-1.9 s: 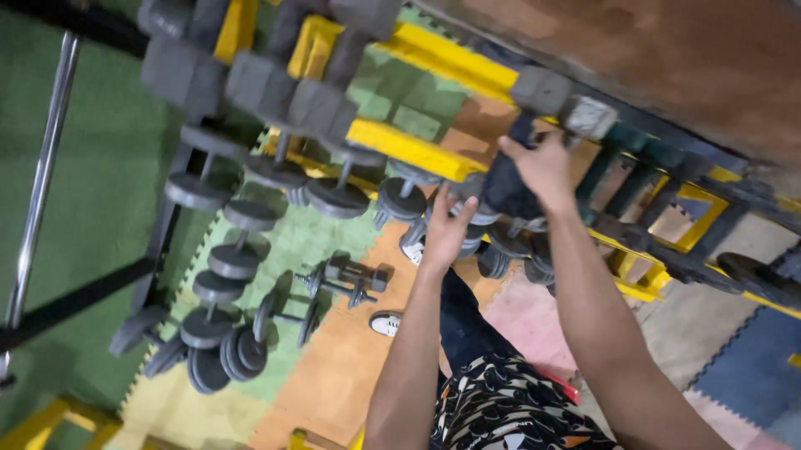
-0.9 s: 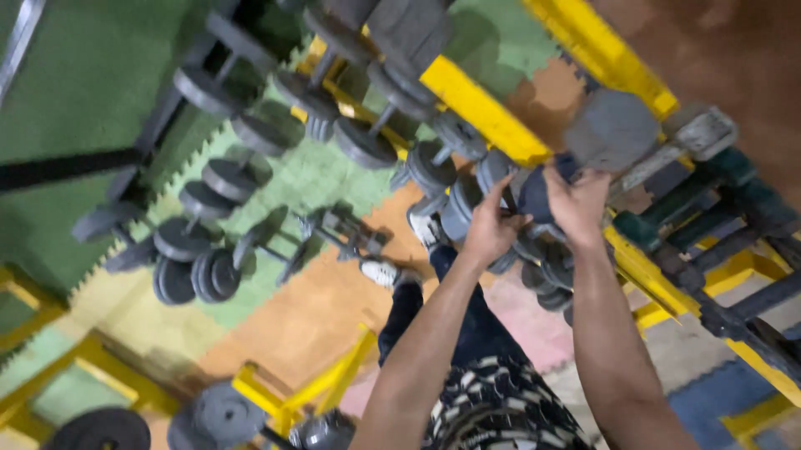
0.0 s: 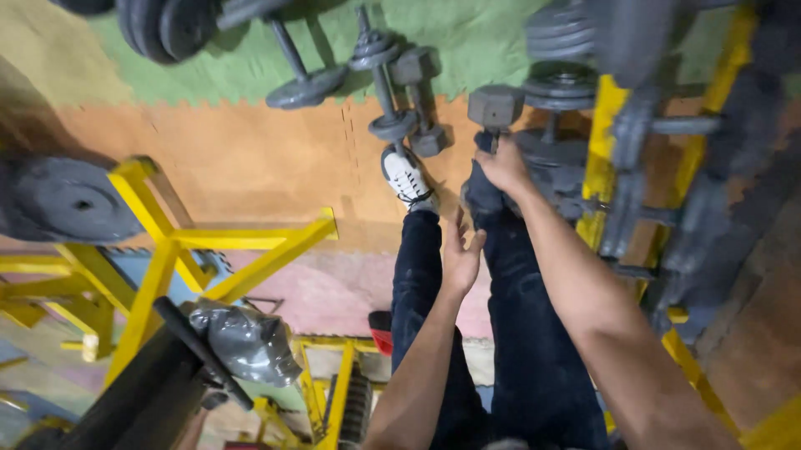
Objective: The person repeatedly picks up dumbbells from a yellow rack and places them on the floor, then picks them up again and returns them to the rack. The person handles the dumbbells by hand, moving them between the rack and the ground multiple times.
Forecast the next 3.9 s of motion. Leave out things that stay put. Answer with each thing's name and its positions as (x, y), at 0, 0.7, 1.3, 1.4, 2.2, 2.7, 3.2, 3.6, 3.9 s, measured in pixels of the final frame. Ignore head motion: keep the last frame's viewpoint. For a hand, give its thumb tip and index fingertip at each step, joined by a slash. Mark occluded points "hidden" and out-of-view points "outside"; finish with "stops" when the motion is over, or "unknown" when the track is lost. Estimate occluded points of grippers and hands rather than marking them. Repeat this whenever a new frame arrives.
dark cloth: (484, 185) (468, 155) (449, 174) (454, 191) outside outside outside outside outside
gray hex dumbbell: (492, 148) (464, 120) (449, 96) stops
left hand: (483, 233)/(457, 207) (448, 175)/(438, 162) (416, 215)/(407, 200) (411, 232)/(400, 213) outside outside outside outside outside
right hand: (478, 152)/(481, 138) (457, 131)/(461, 122) (446, 156)/(455, 145) (456, 172)/(461, 161) outside outside outside outside outside

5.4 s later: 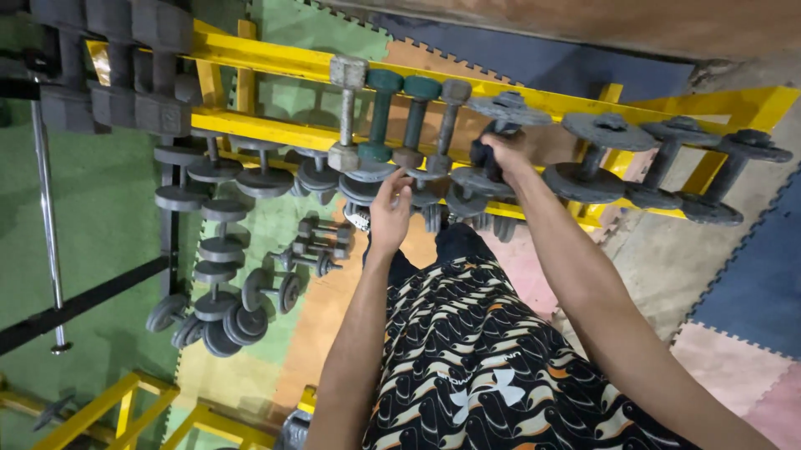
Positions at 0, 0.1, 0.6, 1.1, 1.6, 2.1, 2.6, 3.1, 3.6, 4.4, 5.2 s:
dark cloth: (483, 154) (492, 155) (398, 136) (259, 85) (226, 69) (226, 75) (221, 69) (223, 75) (230, 81) (235, 82) (378, 110)
gray plate dumbbell: (496, 145) (505, 149) (405, 122) (254, 74) (215, 57) (220, 67) (210, 57) (212, 63) (218, 67) (214, 67) (184, 75)
left hand: (408, 188)/(402, 170) (392, 188)/(387, 170) (295, 140)/(289, 124) (164, 81)/(126, 51) (168, 72)/(142, 47) (153, 60)/(135, 47) (151, 60)/(135, 49) (161, 64)/(140, 51) (162, 67)/(140, 52) (162, 63)/(137, 48) (361, 132)/(323, 93)
right hand: (483, 137)/(484, 139) (493, 140)/(497, 134) (395, 113)/(409, 86) (249, 67)/(257, 55) (216, 52)/(228, 50) (220, 63)/(232, 55) (214, 53)/(224, 52) (216, 58)/(230, 54) (224, 62)/(240, 65) (219, 66)/(233, 62) (366, 120)/(381, 105)

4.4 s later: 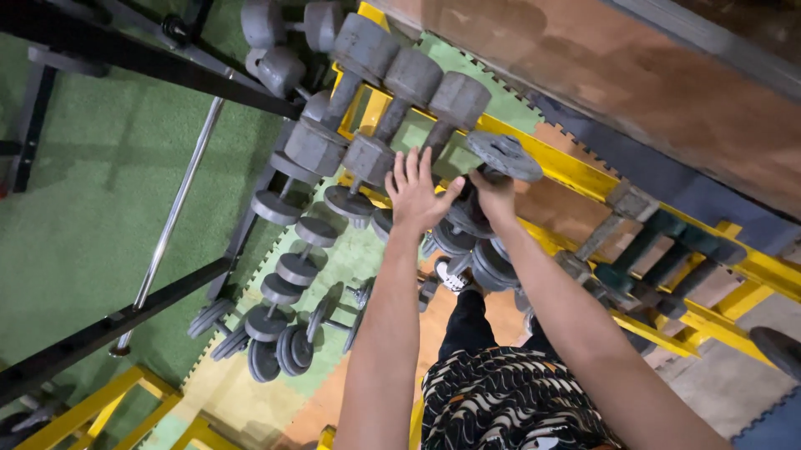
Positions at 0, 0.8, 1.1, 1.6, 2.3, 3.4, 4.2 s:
dark cloth: (481, 190) (675, 305) (780, 364) outside hidden hidden (546, 234)
gray plate dumbbell: (782, 352) (782, 352) (782, 352) (737, 332) (714, 320) (583, 268) (549, 223)
left hand: (463, 181)/(425, 147) (663, 331)/(631, 274) (750, 397)/(729, 334) (788, 418)/(767, 360) (793, 422)/(772, 368) (545, 273)/(523, 240) (509, 242)/(490, 209)
right hand: (474, 172)/(483, 168) (664, 314)/(673, 296) (785, 362)/outside outside (757, 340)/(772, 324) (590, 279)/(602, 261) (547, 217)/(560, 204)

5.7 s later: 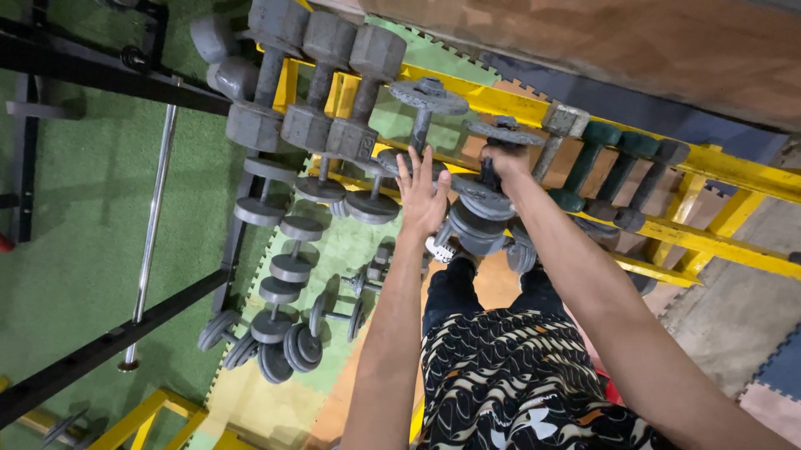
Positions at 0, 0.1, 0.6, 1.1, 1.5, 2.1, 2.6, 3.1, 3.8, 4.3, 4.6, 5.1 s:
dark cloth: (489, 170) (489, 171) (497, 168) (480, 167) (479, 166) (621, 196) (610, 215) (645, 228) (768, 273) outside (672, 224) (563, 204)
gray plate dumbbell: (494, 162) (494, 164) (502, 158) (484, 150) (483, 148) (484, 160) stops
small gray dumbbell: (650, 185) (650, 185) (650, 185) (650, 185) (650, 185) (650, 185) (607, 197) (640, 212) (760, 249) outside (798, 255) (798, 255)
green dumbbell with rusty end: (619, 177) (619, 177) (619, 177) (619, 177) (619, 177) (619, 177) (619, 177) (619, 177) (619, 177) (619, 177) (619, 177) (567, 193)
left hand: (448, 173)/(427, 147) (447, 173)/(427, 147) (449, 174)/(423, 149) (465, 177)/(418, 143) (471, 181)/(426, 145) (541, 212)/(500, 182) (630, 268)/(615, 233) (671, 282)/(660, 247) (768, 304)/(770, 265) (737, 293)/(731, 255) (655, 271)/(639, 235) (569, 277)/(541, 252)
right hand: (481, 153)/(492, 142) (481, 153)/(491, 144) (491, 146)/(505, 137) (473, 144)/(480, 141) (470, 141)/(478, 135) (606, 194)/(616, 193) (604, 201)/(607, 202) (643, 218)/(645, 215) (785, 260)/(788, 252) outside (662, 230)/(671, 217) (553, 192)/(565, 192)

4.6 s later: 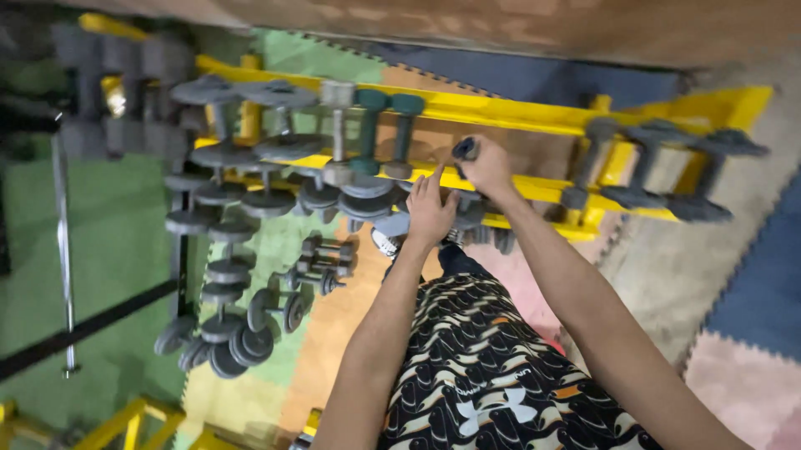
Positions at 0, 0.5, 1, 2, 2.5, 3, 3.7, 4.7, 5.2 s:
dark cloth: (464, 150) (396, 152) (445, 146) (553, 130) (414, 143) (408, 139) (550, 160) (388, 138) (371, 135)
green dumbbell with rusty end: (403, 136) (397, 142) (447, 145) (572, 159) (586, 156) stops
green dumbbell: (368, 132) (368, 132) (368, 132) (368, 132) (368, 132) (409, 129) (551, 162) (551, 148) (551, 148)
silver hex dumbbell: (338, 132) (338, 132) (338, 132) (338, 132) (338, 132) (338, 132) (338, 132) (338, 132) (372, 121)
left hand: (457, 195)/(439, 165) (377, 210)/(354, 192) (417, 200)/(395, 178) (498, 191)/(484, 160) (407, 179)/(387, 153) (400, 184)/(380, 160) (495, 189)/(482, 161) (396, 180)/(374, 157) (372, 181)/(353, 159)
right hand: (456, 157)/(463, 144) (381, 142)/(397, 141) (438, 148)/(449, 143) (553, 140)/(567, 135) (400, 133)/(415, 142) (400, 131)/(415, 130) (542, 159)/(555, 159) (375, 132)/(384, 131) (365, 120)/(376, 115)

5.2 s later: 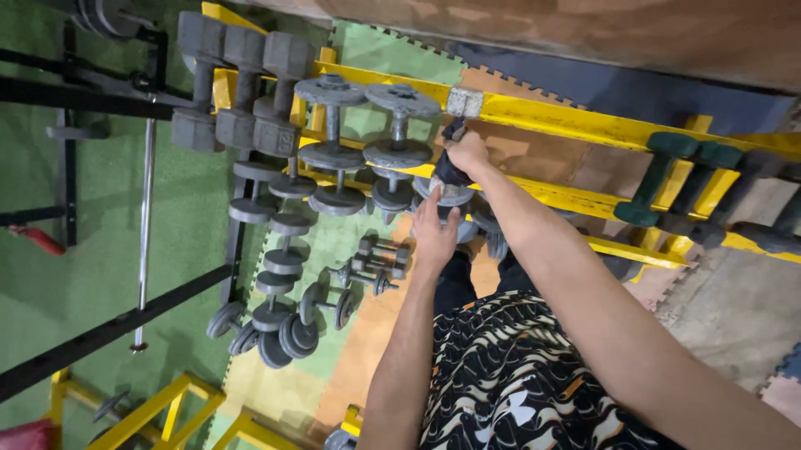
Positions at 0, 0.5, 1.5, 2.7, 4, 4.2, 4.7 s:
dark cloth: (449, 156) (543, 178) (755, 209) outside (471, 155) (477, 149) (489, 115)
silver hex dumbbell: (454, 144) (549, 165) (613, 175) stops
small dark plate dumbbell: (783, 220) (783, 220) (783, 220) outside (472, 139) (467, 132) (449, 133)
left hand: (457, 212)/(438, 187) (502, 214)/(486, 187) (665, 238)/(660, 202) (714, 253)/(711, 216) (444, 199)/(426, 180) (450, 197)/(431, 178) (479, 190)/(463, 160)
right hand: (445, 141)/(455, 135) (538, 161)/(549, 159) (755, 194)/(767, 196) (787, 219)/outside (460, 135)/(473, 124) (465, 148)/(474, 133) (482, 139)/(490, 115)

